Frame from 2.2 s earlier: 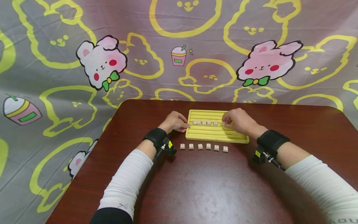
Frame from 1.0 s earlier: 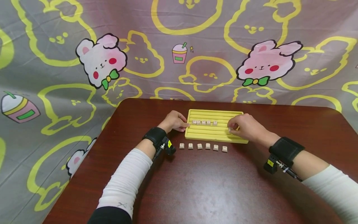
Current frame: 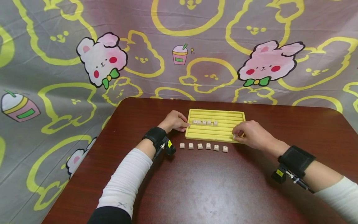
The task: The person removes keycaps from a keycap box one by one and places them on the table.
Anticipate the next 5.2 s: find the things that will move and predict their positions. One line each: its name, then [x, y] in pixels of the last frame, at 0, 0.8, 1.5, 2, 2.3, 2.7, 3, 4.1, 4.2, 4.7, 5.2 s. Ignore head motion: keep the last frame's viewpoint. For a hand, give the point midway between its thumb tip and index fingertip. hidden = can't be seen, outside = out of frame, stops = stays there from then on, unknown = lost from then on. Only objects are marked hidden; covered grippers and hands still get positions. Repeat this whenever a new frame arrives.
white keycap: [234, 137] [237, 141] [237, 145] [237, 148] [236, 149] stops
right hand: [223, 137] [226, 141] [226, 145] [226, 147] [225, 148] [224, 149] [224, 149] [222, 150] [222, 150] [223, 150] [222, 146]

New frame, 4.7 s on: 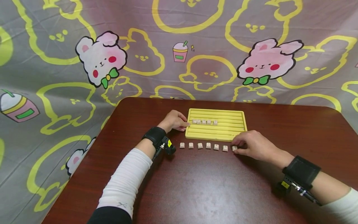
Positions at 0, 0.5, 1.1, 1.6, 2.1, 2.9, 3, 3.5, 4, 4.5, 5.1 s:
right hand: [223, 148] [223, 145] [217, 136] [213, 129] [208, 126] [205, 123] stops

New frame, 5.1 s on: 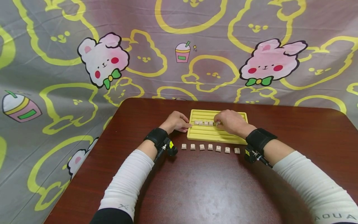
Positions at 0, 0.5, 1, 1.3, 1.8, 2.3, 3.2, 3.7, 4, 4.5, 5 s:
white keycap: [218, 123] [219, 123] [219, 123] [220, 124] [223, 126] [224, 129] [230, 134] [232, 136] [234, 137] [238, 138] [242, 140]
right hand: [206, 125] [208, 125] [208, 126] [208, 126] [212, 126] [213, 130] [219, 135] [221, 138] [223, 138] [227, 141] [230, 142]

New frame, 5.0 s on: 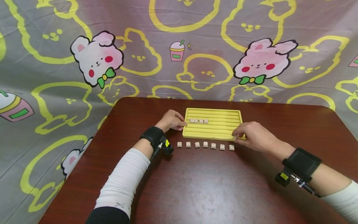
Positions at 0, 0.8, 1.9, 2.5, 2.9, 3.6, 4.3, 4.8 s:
white keycap: [235, 138] [240, 143] [242, 146] stops
right hand: [224, 139] [229, 143] [230, 147] [228, 147] [228, 148] [227, 147] [230, 146] [222, 138]

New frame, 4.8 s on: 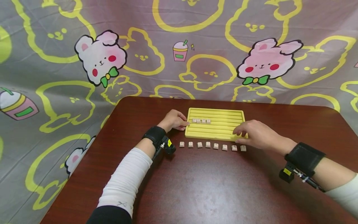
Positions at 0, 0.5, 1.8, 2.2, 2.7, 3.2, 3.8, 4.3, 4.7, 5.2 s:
right hand: [225, 138] [213, 132] [201, 123] [199, 122] [198, 123] [198, 122] [198, 122] [199, 121] [201, 121] [204, 123]

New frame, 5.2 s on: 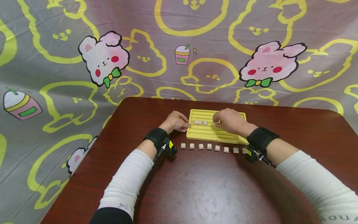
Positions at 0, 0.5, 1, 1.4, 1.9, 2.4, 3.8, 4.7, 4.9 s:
white keycap: [215, 124] [219, 125] [220, 128] [222, 131] [226, 133] [230, 137] [243, 142] [250, 145] [251, 147]
right hand: [205, 125] [208, 126] [210, 128] [213, 132] [215, 134] [220, 138] [233, 142] [239, 145] [240, 146]

